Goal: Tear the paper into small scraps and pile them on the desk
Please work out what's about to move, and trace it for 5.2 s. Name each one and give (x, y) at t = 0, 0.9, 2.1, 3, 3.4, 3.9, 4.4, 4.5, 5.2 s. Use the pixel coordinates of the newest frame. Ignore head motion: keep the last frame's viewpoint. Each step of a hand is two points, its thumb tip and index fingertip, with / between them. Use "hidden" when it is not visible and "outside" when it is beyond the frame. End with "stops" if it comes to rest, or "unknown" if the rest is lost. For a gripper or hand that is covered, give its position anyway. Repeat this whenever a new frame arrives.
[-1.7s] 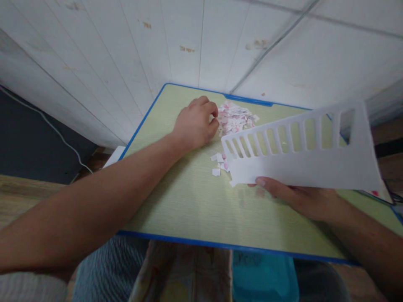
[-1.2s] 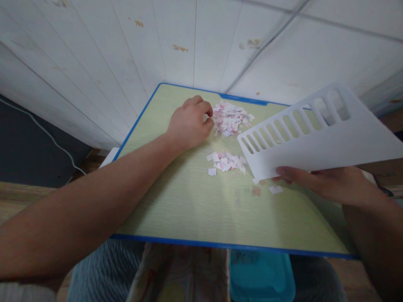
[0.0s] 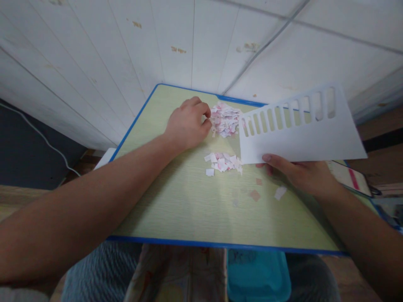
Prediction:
white slotted plastic panel: (299, 132) (319, 124) (309, 143) (322, 140) (314, 148) (302, 174) (273, 208) (268, 239) (283, 301)
left hand: (204, 120)/(209, 121) (204, 121)/(210, 120) (204, 121)/(210, 121) (205, 120)/(211, 121) (205, 120)/(210, 120) (201, 117)/(208, 117) (201, 115)/(207, 114) (201, 116)/(208, 113) (202, 116)/(212, 111)
right hand: (261, 155)/(274, 173) (274, 145)/(284, 165) (268, 172)/(275, 182) (287, 171)/(295, 175) (274, 179)/(277, 176) (292, 192)/(286, 197) (269, 217)/(251, 205) (258, 239)/(236, 225) (235, 270)/(215, 259)

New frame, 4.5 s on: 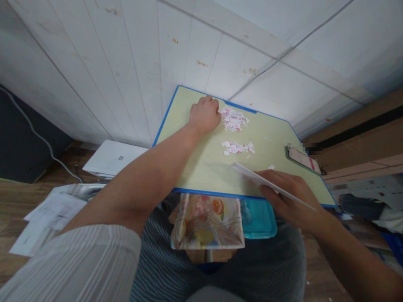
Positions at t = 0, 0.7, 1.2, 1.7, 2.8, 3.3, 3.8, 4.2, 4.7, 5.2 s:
white slotted plastic panel: (268, 184) (279, 199) (275, 208) (249, 205) (325, 149) (287, 114) (278, 124) (271, 133) (273, 127) (270, 129)
small batch of mixed paper scraps: (238, 148) (238, 148) (238, 148) (238, 148) (238, 148) (238, 148) (233, 150) (228, 151) stops
left hand: (214, 114)/(219, 113) (215, 114)/(222, 111) (215, 113)/(223, 112) (211, 113)/(214, 110) (203, 127)/(198, 121) (203, 111)/(202, 108) (208, 114)/(207, 112) stops
right hand: (261, 185)/(247, 181) (252, 196)/(238, 196) (252, 207)/(241, 211) (235, 202)/(222, 190) (308, 153)/(300, 149) (256, 125)/(255, 140) unknown

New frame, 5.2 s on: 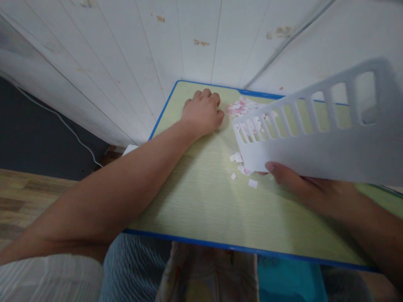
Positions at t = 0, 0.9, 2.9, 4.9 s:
white slotted plastic panel: (321, 134) (303, 132) (320, 129) hidden
right hand: (269, 168)/(277, 175) (267, 160)/(255, 156) (270, 161)/(289, 176) unknown

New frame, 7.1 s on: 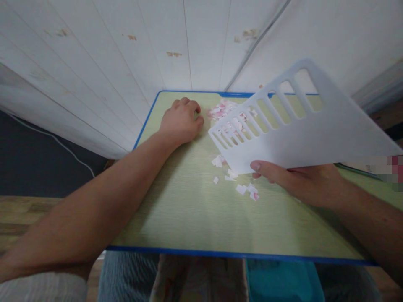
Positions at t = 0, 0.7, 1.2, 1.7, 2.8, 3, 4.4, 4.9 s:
white slotted plastic panel: hidden (302, 125) (300, 121) (296, 120) (278, 128) (284, 133) (298, 119) (288, 128)
small batch of mixed paper scraps: hidden (219, 162) (221, 160) (229, 163) (216, 162) hidden (229, 158) hidden

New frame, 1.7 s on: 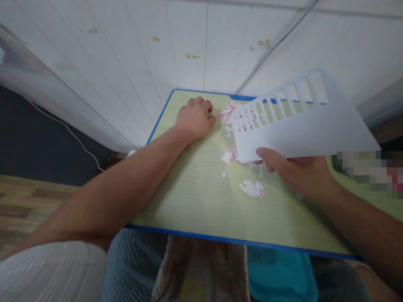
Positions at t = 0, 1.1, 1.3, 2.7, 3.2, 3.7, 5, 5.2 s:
white slotted plastic panel: (302, 123) (285, 130) (290, 134) (304, 123) (295, 130) (288, 141) (301, 127) (293, 141)
small batch of mixed paper scraps: (236, 159) (223, 158) hidden (236, 155) hidden hidden (253, 160) (253, 160)
clump of larger white paper scraps: (253, 189) (253, 189) (253, 189) (253, 189) (253, 189) (251, 189) (260, 188) (265, 199)
right hand: (255, 149)/(272, 169) (250, 161)/(255, 175) (253, 164)/(263, 179) (259, 157)/(267, 173) (256, 163)/(264, 179) (255, 171)/(267, 187) (271, 162)/(285, 177) (271, 171)/(284, 185)

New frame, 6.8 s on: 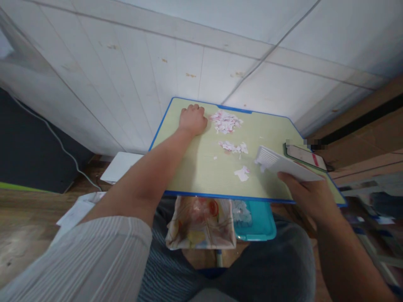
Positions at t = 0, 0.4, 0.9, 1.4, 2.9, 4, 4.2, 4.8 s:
white slotted plastic panel: (285, 164) (270, 188) (309, 223) (301, 208) (274, 109) (258, 131) (258, 131) (259, 122)
small batch of mixed paper scraps: (234, 148) (234, 148) (234, 148) (234, 148) (234, 148) hidden hidden (221, 146)
right hand: (277, 175)/(272, 169) (262, 188)/(256, 178) (300, 222)/(281, 206) (291, 211)/(277, 196) (243, 128)/(247, 138) (232, 153)/(239, 163) (231, 155)/(241, 164) (234, 145)/(243, 158)

